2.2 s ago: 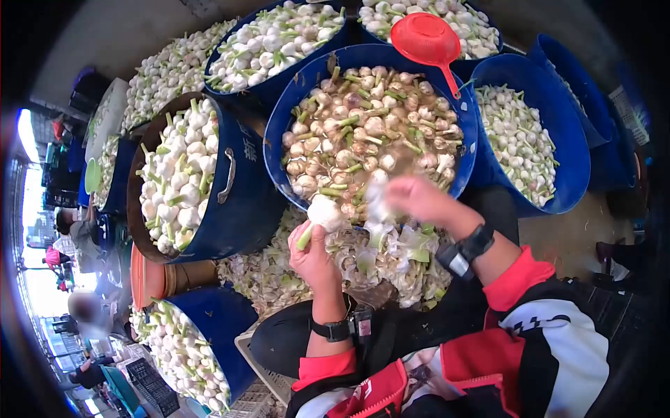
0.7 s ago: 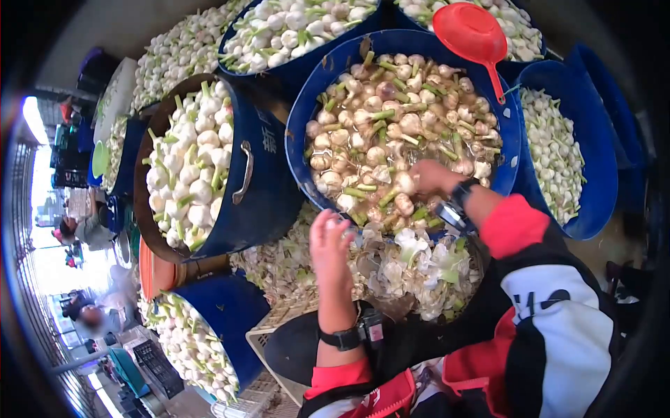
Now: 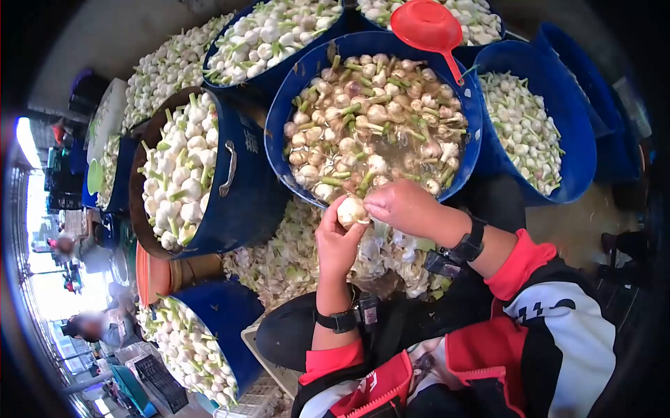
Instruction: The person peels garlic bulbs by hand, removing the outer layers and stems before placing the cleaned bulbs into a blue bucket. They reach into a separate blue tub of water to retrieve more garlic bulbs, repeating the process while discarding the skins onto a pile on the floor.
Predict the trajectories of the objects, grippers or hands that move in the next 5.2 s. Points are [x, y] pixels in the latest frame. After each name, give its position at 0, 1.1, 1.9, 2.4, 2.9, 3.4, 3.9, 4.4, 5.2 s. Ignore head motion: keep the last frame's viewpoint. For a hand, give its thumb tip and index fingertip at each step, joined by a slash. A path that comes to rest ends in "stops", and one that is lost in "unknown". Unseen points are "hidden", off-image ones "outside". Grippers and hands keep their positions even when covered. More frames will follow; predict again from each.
garlic bulb with green stem: [352, 211] [342, 218] [363, 220] [374, 231] [362, 228] [371, 215] [548, 109] hidden hidden
left hand: [363, 221]/[347, 197] [335, 227]/[336, 202] [356, 225]/[351, 197] [377, 242]/[364, 214] [354, 235]/[356, 208] [372, 231]/[343, 193] [343, 197]/[330, 186] [346, 195]/[356, 206] [369, 217]/[367, 203]
right hand: [374, 209]/[375, 209] [392, 240]/[385, 233] [378, 194]/[376, 196] [390, 184]/[387, 178] [388, 217]/[388, 209] [378, 198]/[368, 205] [419, 177]/[419, 173] [364, 217]/[374, 217] [378, 196]/[376, 205]

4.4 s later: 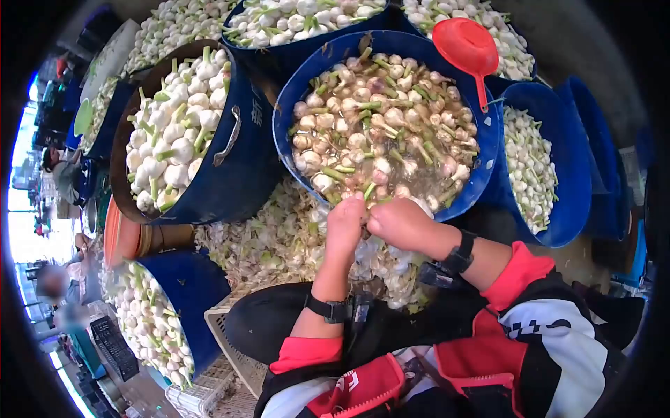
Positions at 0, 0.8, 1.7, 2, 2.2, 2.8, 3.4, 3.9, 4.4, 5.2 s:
garlic bulb with green stem: [363, 217] [375, 217] [362, 211] [354, 213] [361, 218] [364, 233] [322, 223] [337, 221] [572, 139] hidden
left hand: [359, 195]/[367, 208] [380, 224]/[383, 209] [366, 224]/[360, 234] [336, 214]/[334, 224] [341, 213]/[339, 226] [345, 215]/[344, 230] [307, 215]/[314, 217] [299, 211]/[317, 220] [338, 196]/[340, 198] [359, 206]/[366, 215]
right hand: [372, 221]/[381, 223] [392, 203]/[388, 212] [384, 216]/[391, 218] [384, 244]/[391, 245] [377, 225]/[377, 216] [378, 246]/[382, 241] [370, 265]/[366, 253] [380, 200]/[363, 210] [387, 176]/[391, 174] [381, 227]/[382, 231]

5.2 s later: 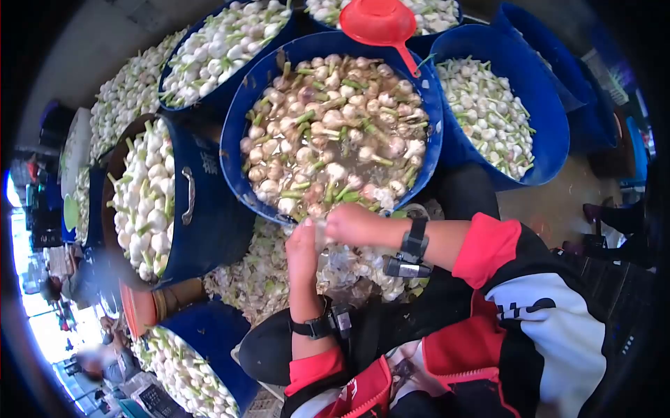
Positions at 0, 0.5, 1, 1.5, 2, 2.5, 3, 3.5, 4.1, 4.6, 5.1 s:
garlic bulb with green stem: [317, 230] [329, 216] [279, 237] [273, 244] [182, 254] hidden hidden hidden hidden hidden hidden
garlic bulb with green stem: hidden hidden hidden hidden hidden [312, 178] [306, 230] [311, 225] [288, 241] [512, 86] hidden
left hand: [306, 222]/[318, 227] [329, 236]/[325, 214] [262, 238]/[276, 232] [260, 244]/[269, 249] [183, 285]/[189, 259] [277, 207]/[291, 206] [290, 222]/[303, 214] [324, 235]/[319, 216] [251, 240]/[274, 237] [267, 223]/[280, 218] [278, 224]/[291, 214]
right hand: [332, 234]/[336, 237] [333, 205]/[330, 212] [376, 175]/[358, 176] [313, 216]/[317, 237] [324, 210]/[336, 208] [323, 176]/[326, 184] [319, 224]/[321, 238] [330, 209]/[322, 215] [316, 239]/[312, 223] [350, 184]/[351, 178] [302, 210]/[283, 193]

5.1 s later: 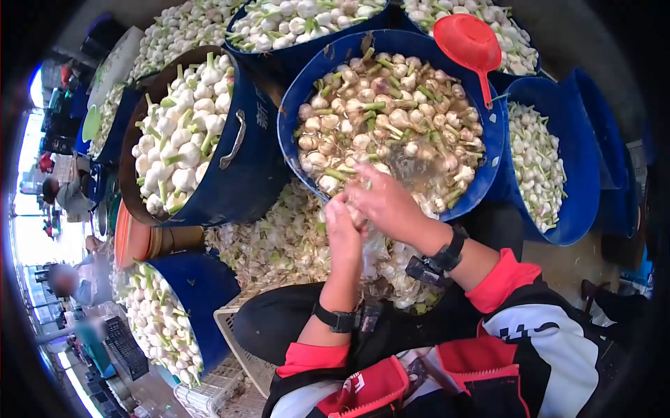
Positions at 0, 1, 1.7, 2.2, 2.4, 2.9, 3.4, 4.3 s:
garlic bulb with green stem: [354, 214] [379, 219] [367, 225] [352, 223] [334, 231] [597, 156] hidden hidden
garlic bulb with green stem: hidden hidden hidden hidden hidden hidden [365, 190] [389, 237]
left hand: [337, 200]/[349, 194] [378, 234]/[382, 209] [370, 236]/[355, 196] [335, 214]/[335, 214] [316, 212]/[327, 214] [340, 201]/[344, 198] [359, 189]/[369, 190] [376, 242]/[381, 217]
right hand: [367, 194]/[356, 171] [386, 198]/[383, 207] [383, 233]/[377, 225] [400, 269]/[402, 263] [401, 267]/[396, 251] [411, 173]/[408, 170] [380, 215]/[381, 217] [393, 240]/[380, 232]

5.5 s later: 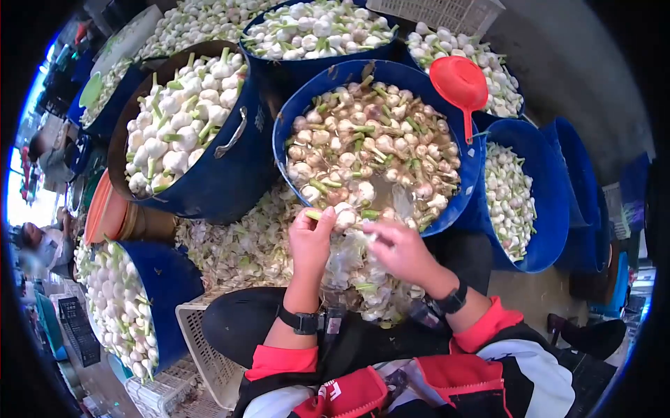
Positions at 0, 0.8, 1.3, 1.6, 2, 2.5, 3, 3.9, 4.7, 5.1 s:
garlic bulb with green stem: [343, 217] [349, 228] [340, 226] [339, 226] [333, 214] [312, 220] [553, 129] hidden hidden hidden
garlic bulb with green stem: hidden hidden hidden hidden hidden hidden hidden [340, 230] [357, 234] [360, 239]
left hand: [328, 208]/[327, 218] [333, 210]/[331, 221] [324, 210]/[325, 219] [323, 212]/[331, 219] [316, 208]/[320, 219] [299, 214]/[307, 220] [311, 208]/[321, 213] [347, 217]/[346, 224] [361, 235]/[358, 217] [364, 250]/[357, 214]
right hand: [372, 247]/[364, 230] [366, 222]/[359, 211] [365, 253]/[364, 236] [369, 264]/[364, 261] [365, 252]/[363, 250] [376, 244]/[365, 239] [394, 179]/[382, 179] [353, 247]/[354, 243] [364, 238]/[366, 245] [371, 236]/[373, 238]

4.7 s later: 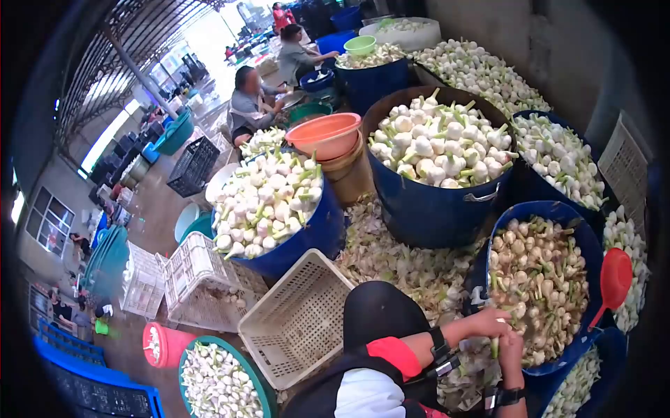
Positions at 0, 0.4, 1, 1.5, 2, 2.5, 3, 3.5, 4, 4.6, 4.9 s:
garlic bulb with green stem: [502, 326] [502, 331] [511, 327] [508, 313] [491, 304] hidden hidden hidden hidden hidden hidden
garlic bulb with green stem: hidden hidden hidden hidden hidden hidden [526, 298] [501, 332] [505, 344] [517, 303] [524, 308]
left hand: [506, 329]/[510, 317] [500, 339]/[515, 314] [508, 336]/[522, 321] [508, 296]/[502, 297] [495, 278]/[489, 294] [476, 272]/[473, 276] [519, 297]/[514, 292] [512, 324]/[510, 328] [518, 334]/[516, 330] [508, 306]/[508, 303] [515, 313]/[514, 307]
right hand: [505, 333]/[499, 338] [508, 334]/[505, 338] [519, 336]/[512, 336] [483, 371]/[487, 367] [494, 349]/[497, 338] [546, 308]/[543, 305] [541, 290]/[546, 286] [503, 347]/[505, 350] [509, 345]/[504, 348] [558, 346]/[558, 336] [530, 343]/[530, 344]

